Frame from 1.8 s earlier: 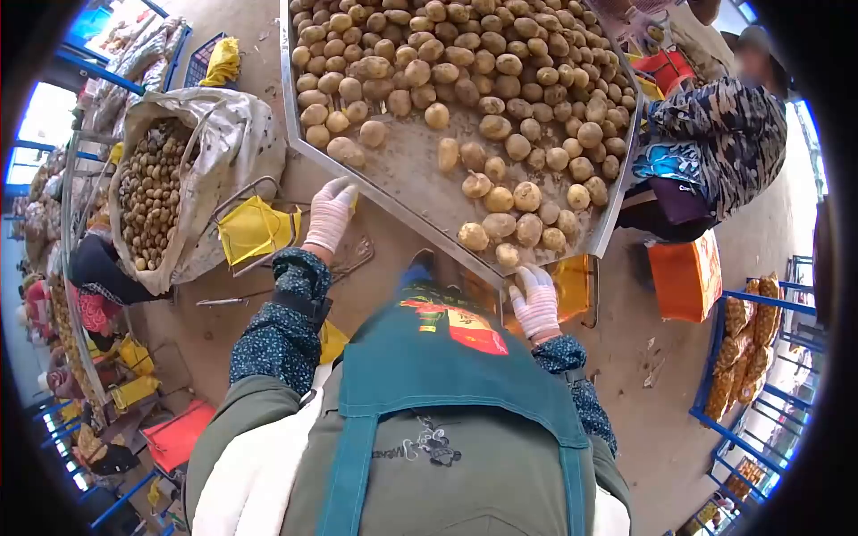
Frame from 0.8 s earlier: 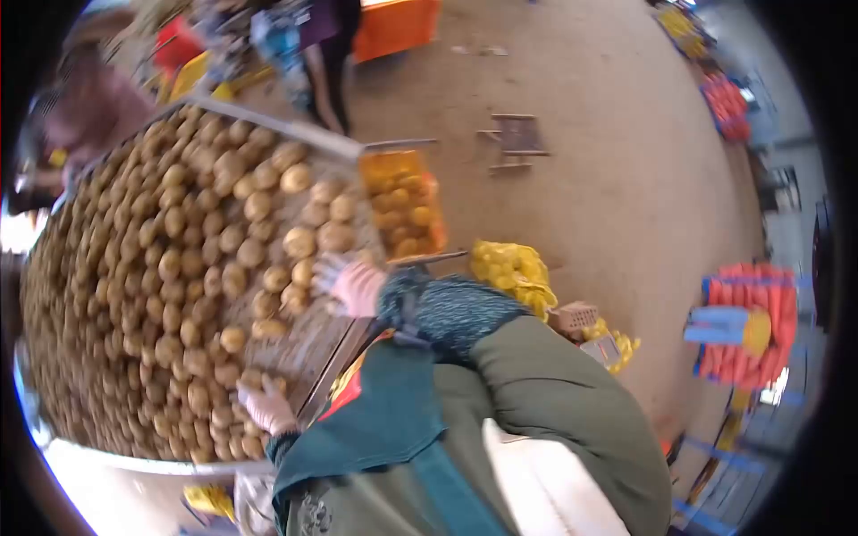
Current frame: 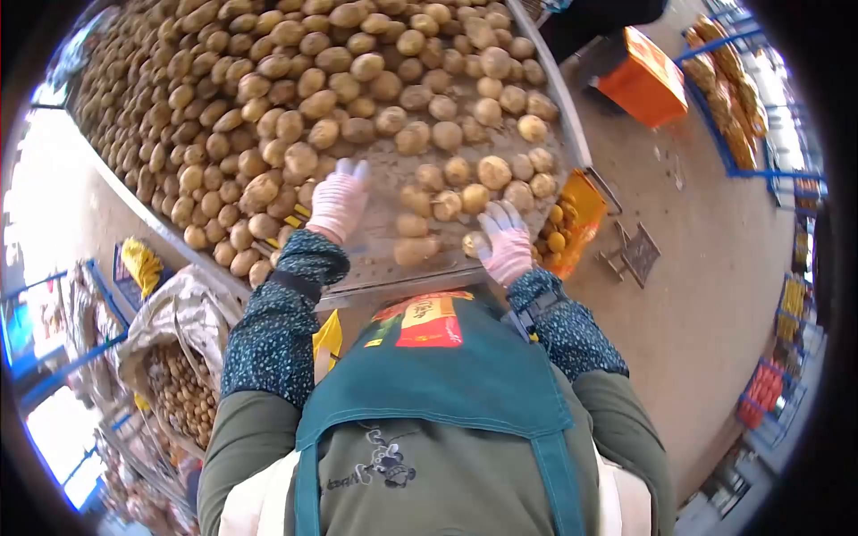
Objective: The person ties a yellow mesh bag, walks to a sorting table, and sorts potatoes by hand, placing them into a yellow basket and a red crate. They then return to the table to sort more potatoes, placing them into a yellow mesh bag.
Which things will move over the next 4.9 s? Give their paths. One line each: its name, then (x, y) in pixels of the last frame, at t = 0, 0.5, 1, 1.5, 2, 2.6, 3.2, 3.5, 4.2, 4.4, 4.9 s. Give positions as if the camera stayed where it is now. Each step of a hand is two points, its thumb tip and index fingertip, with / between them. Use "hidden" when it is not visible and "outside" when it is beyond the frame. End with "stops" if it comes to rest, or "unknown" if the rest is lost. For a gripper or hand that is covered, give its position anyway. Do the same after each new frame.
round pale potato: (362, 207) (375, 256) (427, 264) (430, 274) (454, 274) (486, 268) (331, 387) (308, 393) hidden hidden hidden
blemished round potato: hidden hidden hidden hidden (576, 216) (499, 225) (307, 367) hidden hidden hidden hidden
left hand: (362, 194)/(362, 165) (377, 227)/(382, 228) (440, 237)/(435, 233) (439, 240)/(431, 241) (461, 243)/(455, 238) (480, 203)/(509, 221) (290, 374)/(305, 356) (286, 393)/(296, 387) (422, 208)/(388, 183) (425, 185)/(395, 165) (465, 224)/(448, 201)
right hand: (477, 239)/(483, 217) (477, 250)/(485, 224) (484, 254)/(484, 224) (550, 242)/(553, 229) (589, 227)/(577, 200) (495, 244)/(486, 206) (518, 193)/(511, 180) (467, 174)/(461, 147) (554, 216)/(554, 189) (552, 201)/(556, 175) (467, 143)/(469, 103)

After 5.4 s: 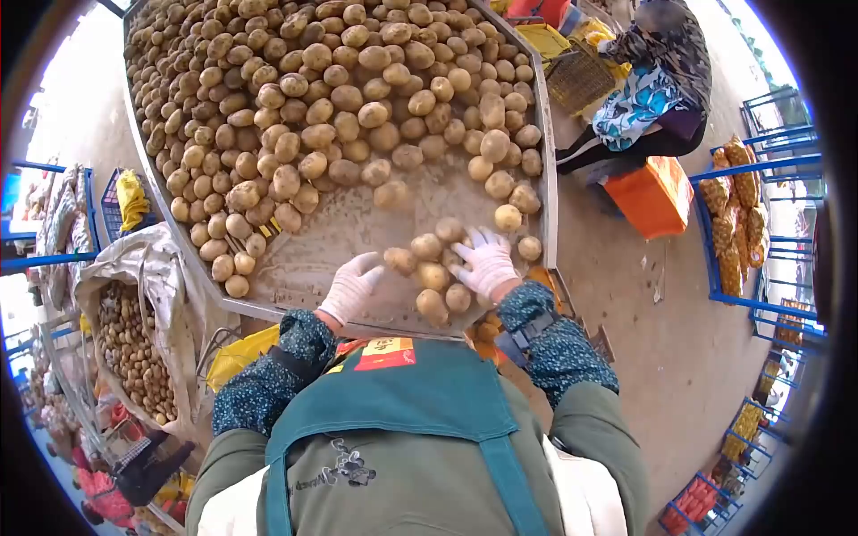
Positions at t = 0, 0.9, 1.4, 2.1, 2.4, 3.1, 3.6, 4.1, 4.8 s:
left hand: (384, 275)/(384, 264) (328, 305)/(317, 279) (327, 306)/(320, 288) (329, 304)/(323, 291) (327, 304)/(320, 293) (327, 305)/(319, 295) stops
right hand: (454, 264)/(453, 242) (511, 112)/(530, 100) (465, 189)/(477, 161) (412, 273)/(411, 242) (452, 306)/(448, 285) (475, 157)/(486, 139) (450, 242)/(446, 224) (433, 150)/(423, 117) (420, 223)/(421, 202)

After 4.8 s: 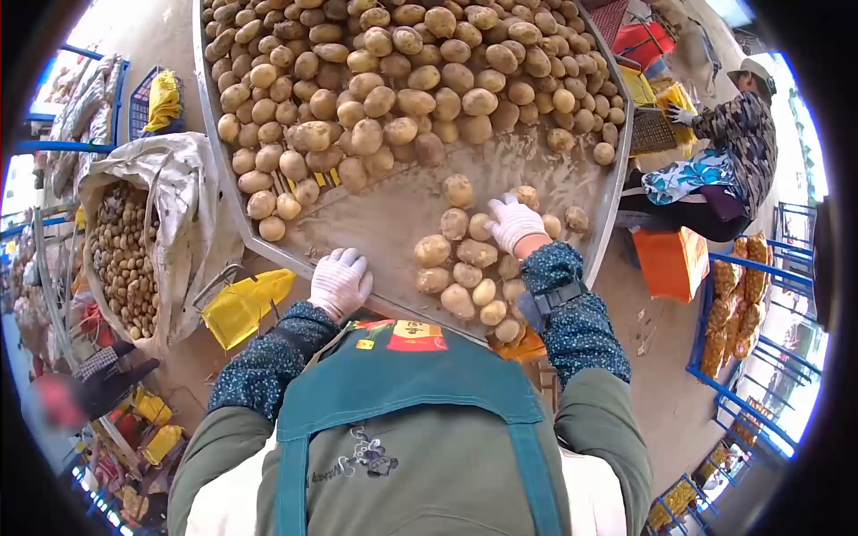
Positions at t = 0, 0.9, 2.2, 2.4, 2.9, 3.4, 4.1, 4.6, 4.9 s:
small brown potato: hidden (340, 269) (296, 341) (302, 333) (303, 385) (299, 351) (323, 302) (323, 331) (314, 332)
small brown potato: hidden hidden (287, 326) (296, 318) (288, 377) (313, 351) (338, 312) (338, 336) (331, 338)
left hand: (367, 274)/(361, 268) (324, 242)/(357, 243) (265, 325)/(284, 319) (276, 312)/(292, 311) (271, 364)/(284, 373) (286, 334)/(300, 334) (318, 280)/(334, 278) (313, 310)/(334, 305) (305, 311)/(326, 307)
right hand: (489, 226)/(493, 205) (347, 290)/(338, 243) (435, 273)/(442, 235) (439, 271)/(449, 235) (441, 259)/(451, 225) (433, 270)/(446, 238) stops

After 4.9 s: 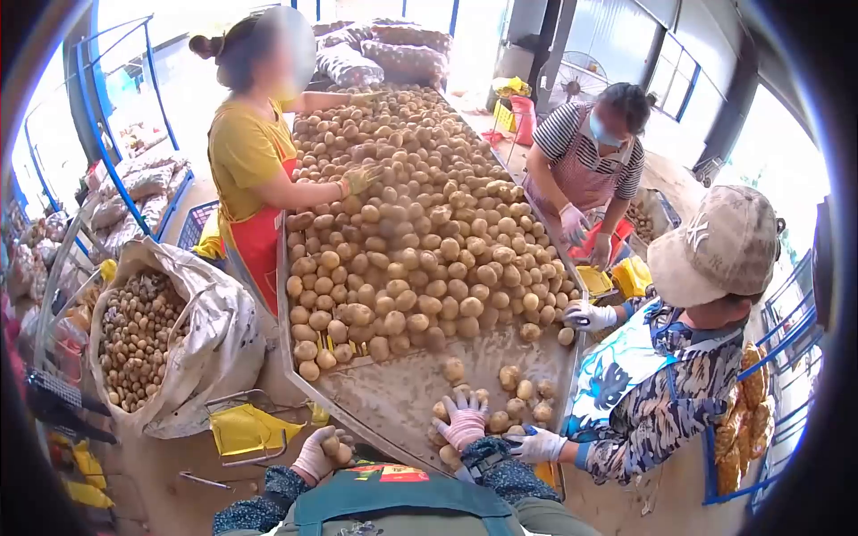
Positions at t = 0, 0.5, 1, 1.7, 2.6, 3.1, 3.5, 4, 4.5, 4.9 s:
small brown potato: (330, 446) (311, 435) (284, 429) (299, 410) (332, 408) (347, 390) hidden hidden hidden hidden
small brown potato: (343, 454) (322, 444) (295, 437) (314, 415) (351, 414) (364, 398) (358, 399) stops
left hand: (329, 427)/(344, 432) (311, 415)/(325, 423) (282, 411)/(296, 417) (297, 390)/(318, 397) (346, 408)/(357, 403) (339, 372)/(365, 379) (356, 372)/(357, 376) (364, 406)/(351, 391) stops

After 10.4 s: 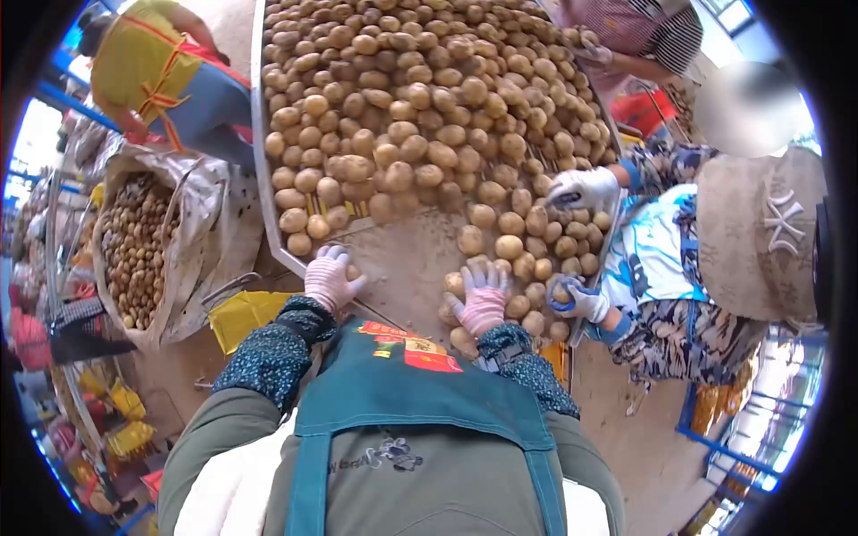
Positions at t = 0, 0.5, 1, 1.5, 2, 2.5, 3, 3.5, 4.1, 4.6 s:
small brown potato: hidden hidden hidden hidden hidden hidden (359, 229) (362, 259) (392, 276) (351, 275)
small brown potato: (351, 272) (352, 271) (352, 274) (352, 273) (353, 272) (356, 271) (382, 243) (383, 276) (404, 302) (370, 300)
small oval potato: hidden hidden hidden hidden hidden hidden hidden (572, 255) (420, 272) (375, 265)
small round potato: hidden hidden hidden hidden hidden hidden hidden hidden (429, 290) (395, 283)
left hand: (363, 278)/(348, 261) (363, 277)/(349, 257) (362, 279)/(347, 258) (362, 277)/(347, 263) (365, 276)/(352, 261) (367, 276)/(356, 259) (352, 202)/(382, 213) (354, 229)/(386, 243) (390, 246)/(430, 260) (345, 245)/(398, 254)
right hand: (449, 299)/(465, 270) (449, 297)/(465, 268) (448, 295)/(464, 266) (470, 145)/(488, 129) (529, 176)/(540, 163) (508, 214)/(515, 201) (579, 251)/(584, 245) (563, 256)/(583, 246) (407, 292)/(426, 252) (453, 330)/(465, 303)

